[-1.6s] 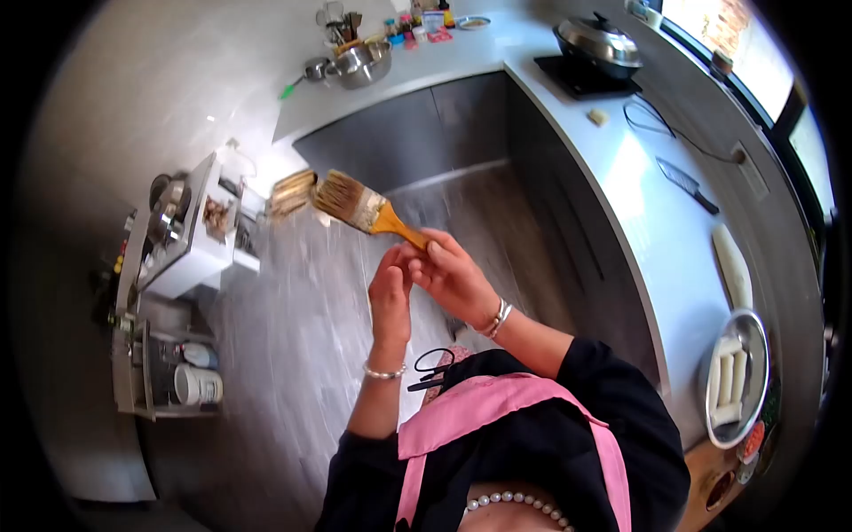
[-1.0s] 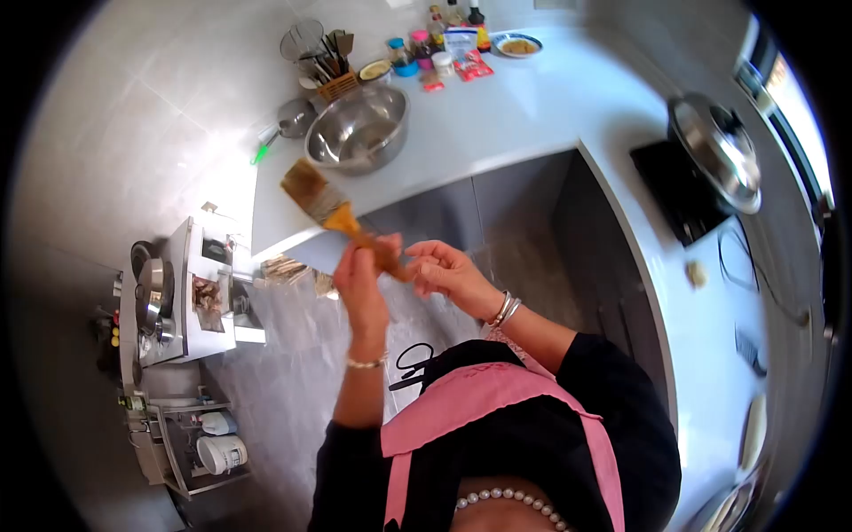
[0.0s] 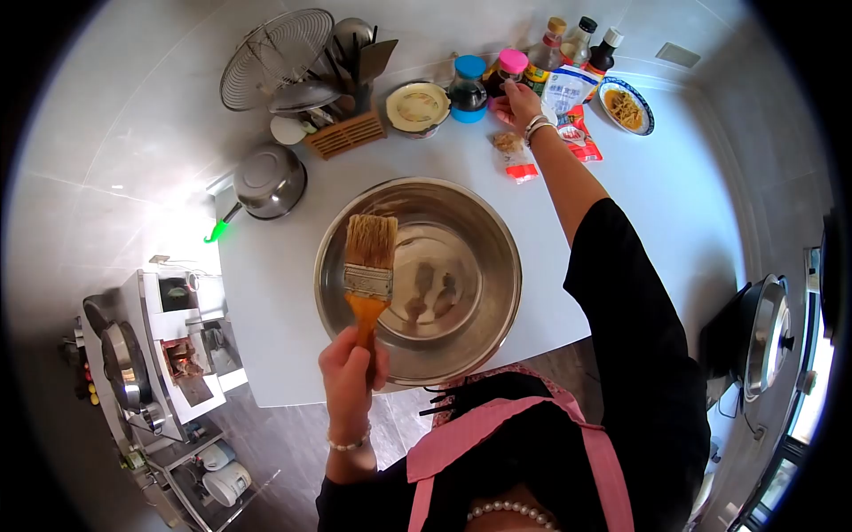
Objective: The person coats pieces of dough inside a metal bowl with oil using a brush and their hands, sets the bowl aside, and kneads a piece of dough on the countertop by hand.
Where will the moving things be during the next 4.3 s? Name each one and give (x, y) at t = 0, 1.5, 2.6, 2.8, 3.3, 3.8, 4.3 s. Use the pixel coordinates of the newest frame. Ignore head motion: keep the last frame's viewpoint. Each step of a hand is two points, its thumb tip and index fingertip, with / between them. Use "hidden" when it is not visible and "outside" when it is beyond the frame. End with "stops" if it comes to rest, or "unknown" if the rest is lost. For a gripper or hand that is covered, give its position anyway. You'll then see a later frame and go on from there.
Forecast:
wooden-handled basting brush: (367, 293) (692, 488) outside stops
glass oil bottle with pink lid: (506, 82) outside outside outside outside outside outside
left hand: (364, 349)/(377, 341) (682, 491)/(676, 491) outside outside outside stops
right hand: (506, 77)/(499, 88) outside outside outside outside outside outside

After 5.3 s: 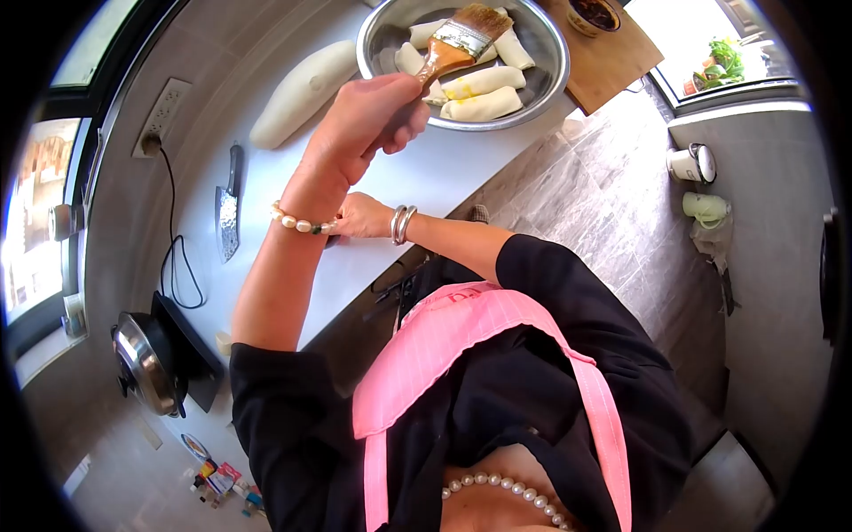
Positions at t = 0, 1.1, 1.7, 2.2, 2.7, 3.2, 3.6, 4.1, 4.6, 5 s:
wooden-handled basting brush: (453, 49) (438, 1) (443, 15) outside (462, 27) (497, 29) (535, 21) (527, 41) (517, 33) (401, 11)
left hand: (415, 84)/(421, 106) (418, 52)/(427, 52) (347, 117)/(349, 110) (348, 132)/(350, 125) (354, 141)/(356, 134) (380, 83)/(375, 79) (388, 85)/(385, 79) (386, 87)/(384, 83) stops
right hand: (319, 227)/(333, 232) (445, 5)/outside (439, 12)/(451, 17) outside/(504, 3) (456, 26)/(462, 27) (490, 26)/(502, 35) (525, 22)/(529, 21) (529, 42)/(523, 37) (524, 38)/(516, 31) (401, 15)/(399, 13)

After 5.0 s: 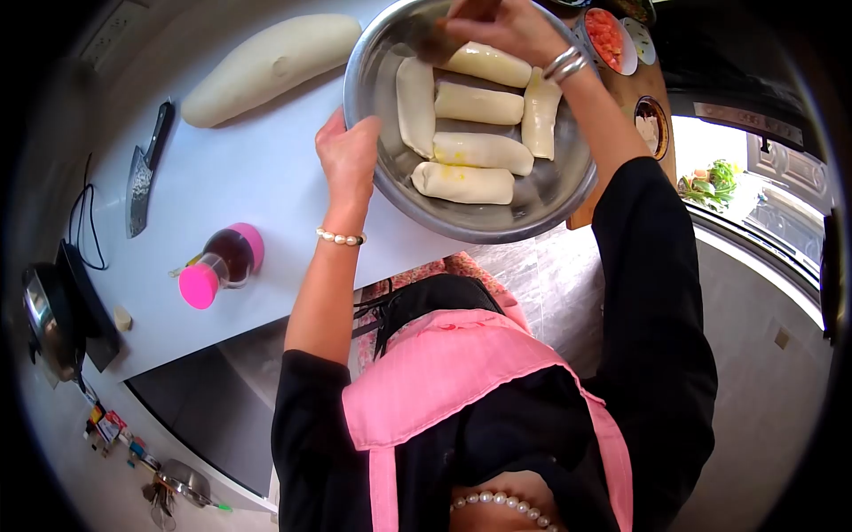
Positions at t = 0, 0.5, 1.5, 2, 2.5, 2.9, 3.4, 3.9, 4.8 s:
wooden-handled basting brush: (453, 24) (445, 94) (577, 156) (503, 146) (572, 183) (592, 174) (494, 150) (355, 141) (556, 75)
glass oil bottle with pink lid: (224, 262) (224, 262) (224, 262) (224, 262) (224, 262) (224, 262) (224, 262) (220, 260) (376, 178)
left hand: (369, 123)/(372, 119) (370, 117)/(372, 115) (372, 119)/(373, 111) (370, 119)/(369, 109) (373, 118)/(375, 108) (365, 116)/(367, 112) (246, 319)/(240, 308) (232, 284)/(246, 288) (352, 206)/(324, 263)
right hand: (449, 30)/(448, 24) (443, 111)/(440, 102) (565, 159)/(568, 153) (521, 144)/(526, 145) (562, 173)/(570, 173) (579, 166)/(583, 166) (535, 143)/(527, 133) (394, 135)/(385, 121) (587, 53)/(577, 76)

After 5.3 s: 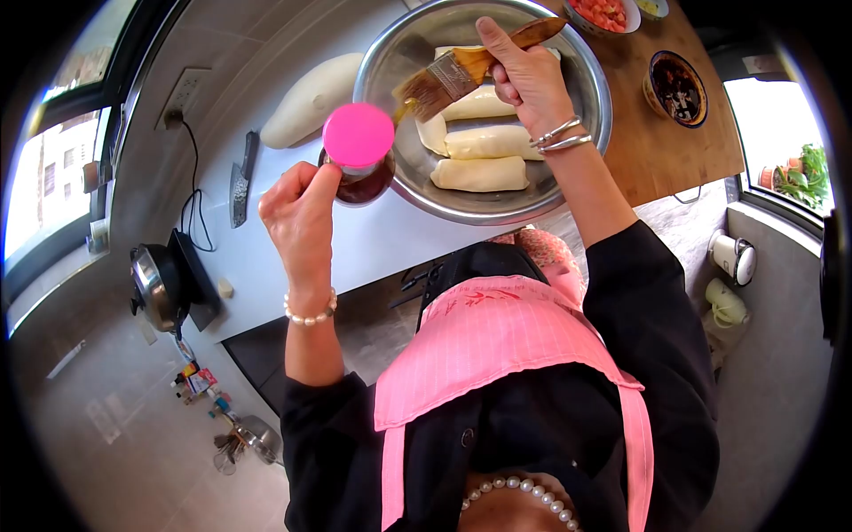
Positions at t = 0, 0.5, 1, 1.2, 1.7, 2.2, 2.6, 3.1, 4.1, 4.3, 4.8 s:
wooden-handled basting brush: (469, 69) (473, 69) (465, 52) (425, 74) (404, 99) (402, 87) (417, 81) (476, 96) (559, 155) (507, 158) (542, 37)
glass oil bottle with pink lid: (359, 154) (360, 147) (324, 185) (304, 217) (301, 236) (294, 234) stops
left hand: (325, 168)/(322, 195) (328, 158)/(326, 184) (278, 207)/(289, 229) (262, 241)/(274, 242) (277, 259)/(284, 257) (278, 256)/(285, 271) (278, 264)/(286, 265) (355, 177)/(347, 160) (385, 141)/(364, 122) (383, 140)/(364, 120) (385, 142)/(383, 128)
right hand: (482, 26)/(497, 59) (492, 26)/(506, 61) (456, 24)/(463, 31) (403, 89)/(431, 87) (392, 111)/(411, 102) (376, 101)/(405, 91) (404, 88)/(422, 78) (452, 92)/(472, 100) (552, 162)/(556, 159) (510, 167)/(514, 161) (533, 37)/(539, 39)

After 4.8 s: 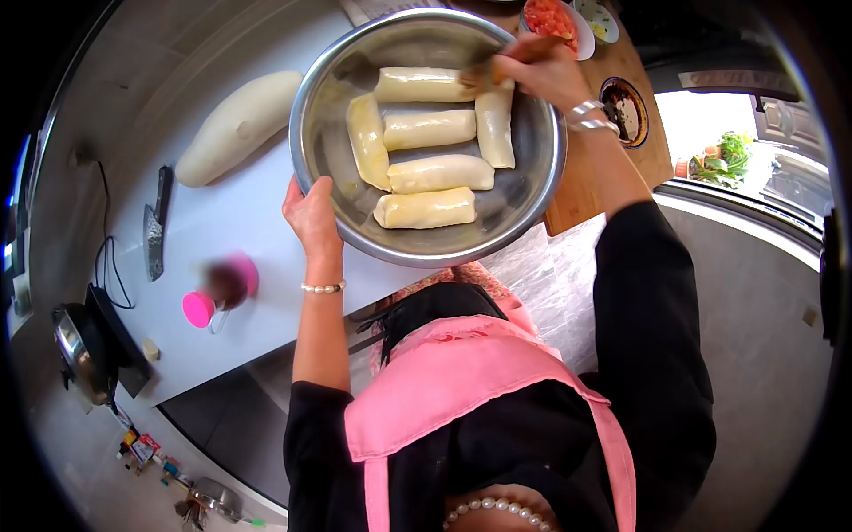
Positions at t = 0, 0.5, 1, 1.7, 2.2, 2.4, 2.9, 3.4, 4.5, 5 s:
wooden-handled basting brush: (506, 64) (476, 105) (485, 144) (566, 111) (527, 140) (492, 154) (540, 174) (581, 135) (479, 181) (463, 206)
left hand: (325, 179)/(320, 161) (324, 180)/(322, 162) (324, 178)/(321, 162) (323, 179)/(323, 166) (323, 179)/(325, 172) (322, 180)/(325, 173) (325, 178)/(318, 196) (301, 252)/(309, 239) (318, 259)/(329, 246) (315, 206)/(310, 186)
right hand: (498, 64)/(502, 66) (478, 110)/(479, 102) (495, 157)/(488, 144) (543, 104)/(545, 100) (527, 134)/(532, 139) (479, 154)/(486, 153) (541, 160)/(548, 165) (605, 139)/(599, 133) (518, 214)/(504, 212) (421, 88)/(413, 60)

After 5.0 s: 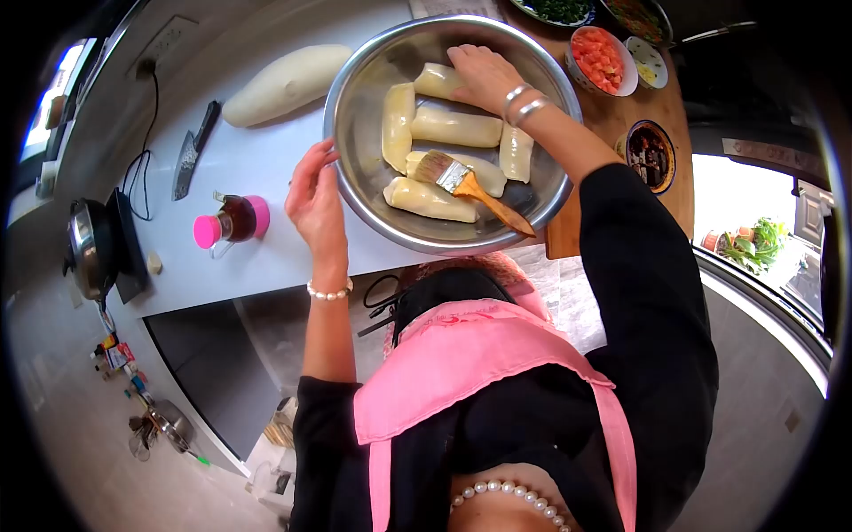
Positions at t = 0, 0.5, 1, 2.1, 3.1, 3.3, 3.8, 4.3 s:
wooden-handled basting brush: (465, 184) (465, 184) (465, 184) (465, 184) (465, 184) (465, 184) (465, 184) (460, 210)
large metal dough bowl: (451, 134) (454, 155) (463, 167) (461, 169) (469, 180) (463, 175) stops
short dough roll: (450, 84) (451, 103) (450, 115) (442, 116) (426, 142) stops
short dough roll: (457, 128) (457, 128) (457, 128) (457, 128) (453, 166) (470, 154) (452, 173) (442, 168)
left hand: (329, 167)/(328, 149) (342, 139)/(327, 112) (351, 153)/(352, 133) (350, 161)/(355, 147) stops
right hand: (456, 89)/(455, 61) (450, 114)/(454, 87) (444, 128)/(453, 103) (488, 127)/(484, 106) (443, 177)/(446, 155) (461, 171)/(467, 125) (471, 191)/(467, 159) (466, 185)/(472, 163)

